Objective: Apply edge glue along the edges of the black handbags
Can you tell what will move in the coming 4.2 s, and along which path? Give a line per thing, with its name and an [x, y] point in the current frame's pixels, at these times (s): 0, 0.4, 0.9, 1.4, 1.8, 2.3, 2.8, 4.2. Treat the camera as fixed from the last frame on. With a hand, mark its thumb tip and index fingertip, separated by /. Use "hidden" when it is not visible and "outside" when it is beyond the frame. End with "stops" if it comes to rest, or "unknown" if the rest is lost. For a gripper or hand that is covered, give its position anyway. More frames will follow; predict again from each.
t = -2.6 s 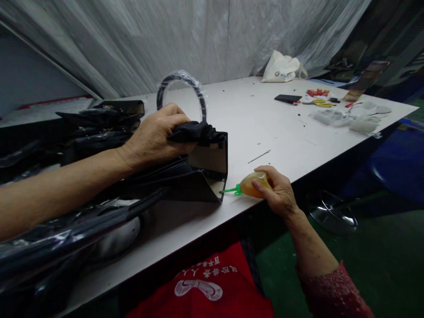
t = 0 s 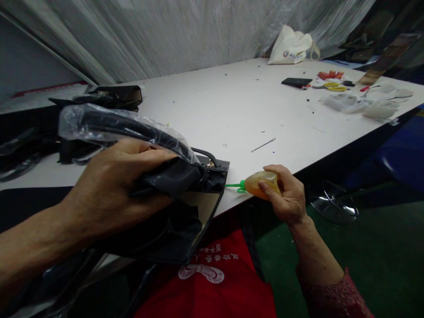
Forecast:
black handbag with plastic-wrapped handles: [162, 208] [162, 210] [159, 210] [159, 208] [160, 211] [159, 207] [157, 206] [154, 210]
yellow glue bottle with green nozzle: [260, 184] [261, 185] [259, 189] [256, 186] [264, 190] [261, 185] [261, 193] [263, 209]
right hand: [260, 184]/[263, 172] [258, 183]/[262, 171] [257, 184]/[260, 173] [257, 184]/[260, 172] [262, 183]/[263, 172] [262, 180]/[263, 171] [259, 186]/[261, 175] [263, 201]/[261, 183]

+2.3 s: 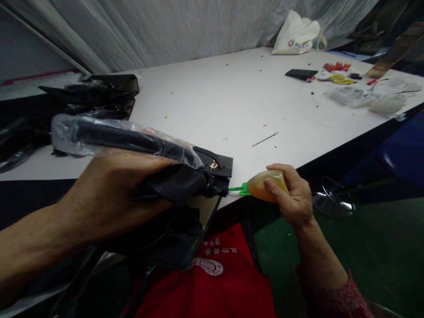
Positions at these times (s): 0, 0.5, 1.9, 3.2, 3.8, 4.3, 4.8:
yellow glue bottle with green nozzle: [265, 185] [265, 194] [269, 212] [266, 191] [260, 195] [269, 199] [266, 192]
right hand: [267, 181]/[268, 171] [264, 187]/[265, 175] [268, 204]/[267, 186] [265, 189]/[270, 175] [264, 193]/[268, 178] [267, 196]/[271, 180] [266, 192]/[269, 178]

